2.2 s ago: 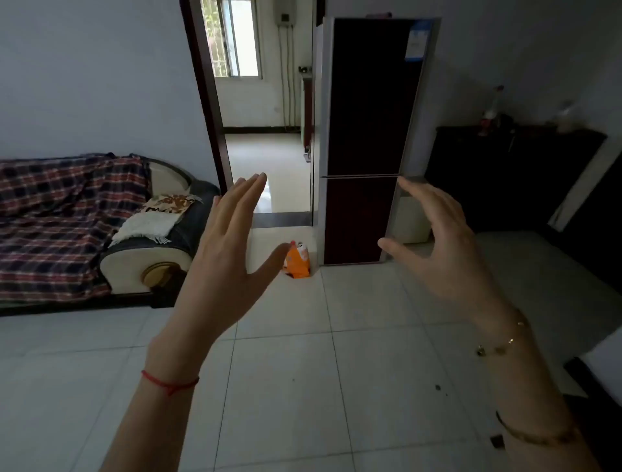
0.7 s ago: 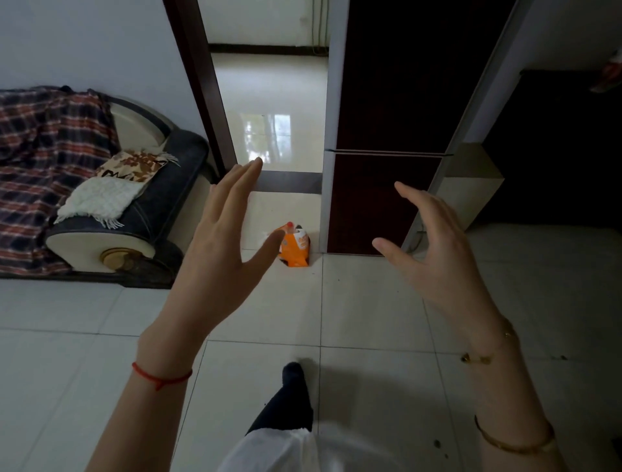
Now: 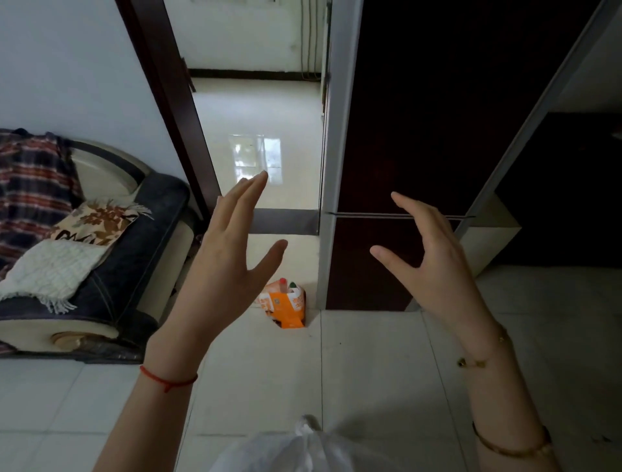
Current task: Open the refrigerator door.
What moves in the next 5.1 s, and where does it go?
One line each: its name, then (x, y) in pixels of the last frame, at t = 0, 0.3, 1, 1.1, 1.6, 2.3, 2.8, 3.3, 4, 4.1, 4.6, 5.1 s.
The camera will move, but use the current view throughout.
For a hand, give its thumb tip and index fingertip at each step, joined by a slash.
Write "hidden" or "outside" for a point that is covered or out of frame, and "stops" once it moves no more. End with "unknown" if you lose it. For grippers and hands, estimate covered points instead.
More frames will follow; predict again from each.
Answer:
dark red upper refrigerator door: (447, 102) (447, 102) (447, 102) (447, 102) (447, 102) (457, 70) (463, 92) (509, 120) (562, 118) (578, 120) outside outside
left hand: (282, 242)/(261, 176) (286, 197)/(272, 143) (323, 111)/(308, 78) (330, 101)/(314, 71) (339, 87)/(330, 65) (338, 91)/(335, 74) (355, 114)/(357, 106) (396, 136)/(415, 127) (472, 147)/(500, 121) (488, 156)/(518, 134) (601, 183)/outside outside
right hand: (373, 249)/(394, 194) (353, 206)/(369, 165) (345, 121)/(359, 92) (347, 108)/(361, 79) (341, 94)/(356, 60) (340, 90)/(361, 58) (357, 108)/(395, 80) (419, 130)/(465, 109) (547, 174)/(612, 131) (580, 184)/outside outside outside

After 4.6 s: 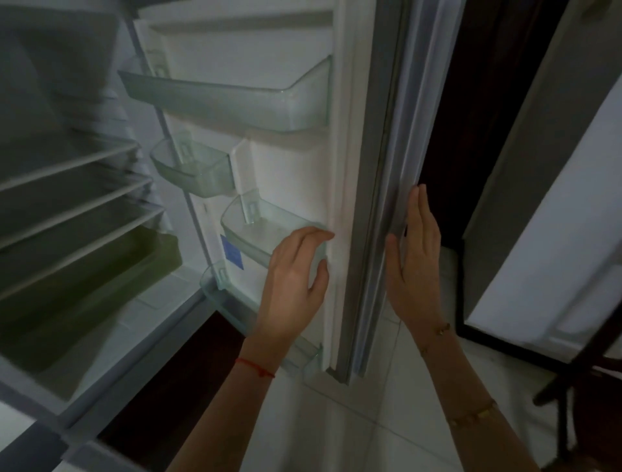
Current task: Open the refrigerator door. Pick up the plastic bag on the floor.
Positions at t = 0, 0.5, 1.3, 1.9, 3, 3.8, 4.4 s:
dark red upper refrigerator door: (282, 180) (307, 161) (302, 137) (287, 127) (322, 120) (373, 117) (373, 117)
left hand: (319, 259)/(328, 235) (370, 227)/(371, 202) (381, 181)/(381, 159) (367, 158)/(365, 139) (370, 158)/(363, 136) (377, 197)/(358, 171) (347, 312)/(310, 292)
right hand: (393, 234)/(417, 195) (411, 196)/(430, 163) (403, 150)/(414, 128) (377, 134)/(382, 116) (376, 137)/(378, 117) (386, 171)/(376, 149) (351, 261)/(322, 230)

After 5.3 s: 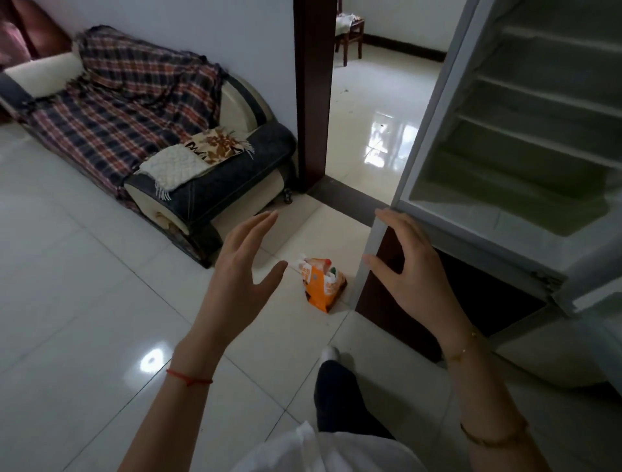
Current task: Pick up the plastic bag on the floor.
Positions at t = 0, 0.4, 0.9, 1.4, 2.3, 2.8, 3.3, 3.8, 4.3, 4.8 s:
orange and white plastic bag: (322, 284) (322, 284) (322, 284) (322, 284) (322, 284) (322, 284) (319, 284) (325, 273) (320, 245) (306, 216)
left hand: (286, 264)/(274, 214) (280, 197)/(269, 161) (289, 155)/(282, 135) (285, 158)/(283, 152) (290, 216)/(291, 223) (300, 247)/(298, 253) (303, 250)/(303, 251) (313, 237)/(312, 238) (317, 202)/(316, 207) (298, 158)/(298, 151)
right hand: (364, 256)/(376, 211) (342, 189)/(347, 162) (335, 152)/(334, 141) (326, 156)/(326, 153) (326, 218)/(326, 221) (328, 256)/(326, 259) (326, 270)/(325, 270) (336, 255)/(338, 261) (333, 234)/(331, 235) (331, 200)/(323, 200)

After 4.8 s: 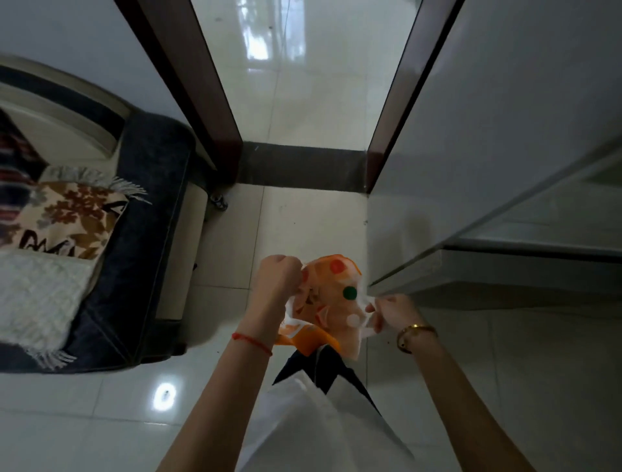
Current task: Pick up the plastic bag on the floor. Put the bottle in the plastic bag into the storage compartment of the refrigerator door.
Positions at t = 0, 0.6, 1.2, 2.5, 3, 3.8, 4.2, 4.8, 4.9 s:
orange and white plastic bag: (326, 309) (368, 348) (418, 398) outside outside outside outside outside outside
red-capped water bottle with red and blue label: (331, 277) (331, 277) (331, 277) (331, 277) (331, 277) (331, 277) (331, 277) (331, 277) outside
left hand: (294, 274)/(295, 275) (388, 319)/(404, 321) (571, 433)/outside outside outside outside outside outside outside
right hand: (379, 305)/(369, 315) (449, 370)/(434, 395) (464, 420)/(461, 415) outside outside outside outside outside outside

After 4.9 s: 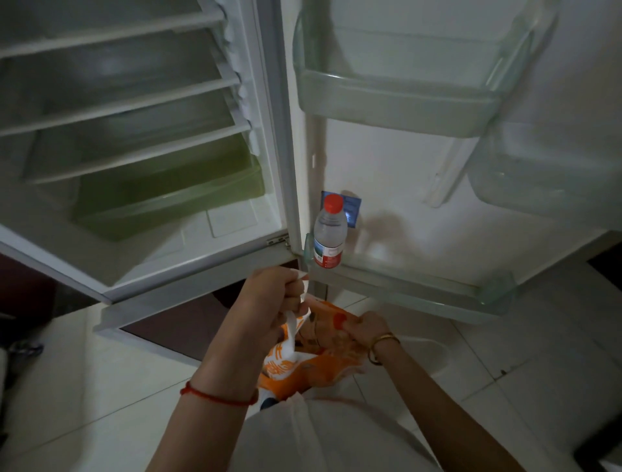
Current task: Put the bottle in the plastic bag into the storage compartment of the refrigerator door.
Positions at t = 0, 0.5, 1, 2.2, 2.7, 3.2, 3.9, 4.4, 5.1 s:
orange and white plastic bag: (309, 352) (302, 349) (313, 346) (331, 364) (339, 380) (338, 385) (350, 369) (363, 367) (360, 375)
red-capped water bottle with red and blue label: (328, 328) (325, 326) (361, 286) (359, 248) stops
green-capped water bottle: (332, 339) (332, 339) (332, 339) (332, 339) (337, 334) (331, 325) (428, 260) (397, 258) (394, 256)
left hand: (299, 274)/(291, 285) (282, 269)/(295, 283) (296, 274)/(289, 280) (311, 289)/(316, 292) (316, 288)/(317, 296) (286, 286)/(280, 298) (309, 282)/(314, 288) (327, 289)/(336, 292) (327, 293)/(341, 287)
right hand: (339, 319)/(349, 335) (330, 313)/(335, 332) (378, 270)/(386, 263) (373, 251)/(390, 252) (355, 328)/(364, 340) (347, 324)/(353, 314) (478, 246)/(480, 226) (415, 237)/(419, 222) (376, 329)/(391, 348)

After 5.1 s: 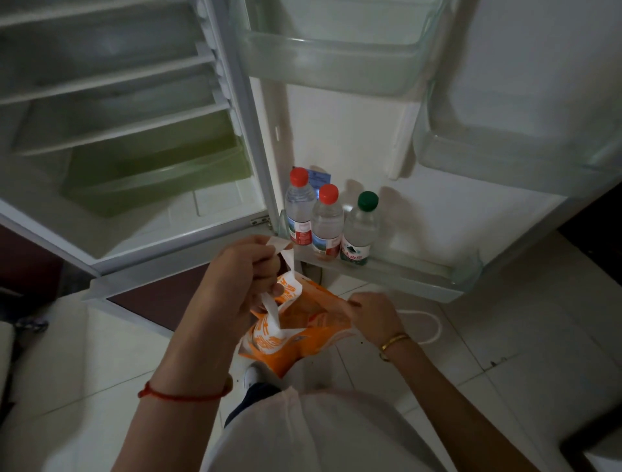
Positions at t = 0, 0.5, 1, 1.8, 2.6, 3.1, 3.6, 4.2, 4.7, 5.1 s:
orange and white plastic bag: (296, 326) (283, 346) (262, 333) (298, 337) (375, 313) (366, 329) (358, 343) (360, 334) (400, 343) (416, 334)
white-capped clear bottle: hidden (316, 338) (307, 326) (413, 253) (399, 236) stops
red-capped water bottle with red and white label: hidden hidden (234, 333) hidden hidden hidden (335, 323) (429, 290) (567, 272) (489, 259)
left hand: (271, 251)/(283, 244) (257, 268)/(276, 257) (214, 261)/(231, 258) (285, 263)/(292, 259) (343, 246)/(356, 236) (349, 250)/(364, 238) (338, 249)/(351, 249) (346, 255)/(354, 253) (378, 265)/(388, 266) (378, 281)/(384, 277)
right hand: (342, 301)/(354, 319) (303, 326)/(312, 304) (310, 312)/(316, 308) (422, 234)/(446, 235) (394, 215)/(408, 198) (326, 333)/(320, 298) (307, 325)/(305, 308) (420, 263)/(429, 252) (520, 238)/(536, 225) (462, 226)/(471, 217)

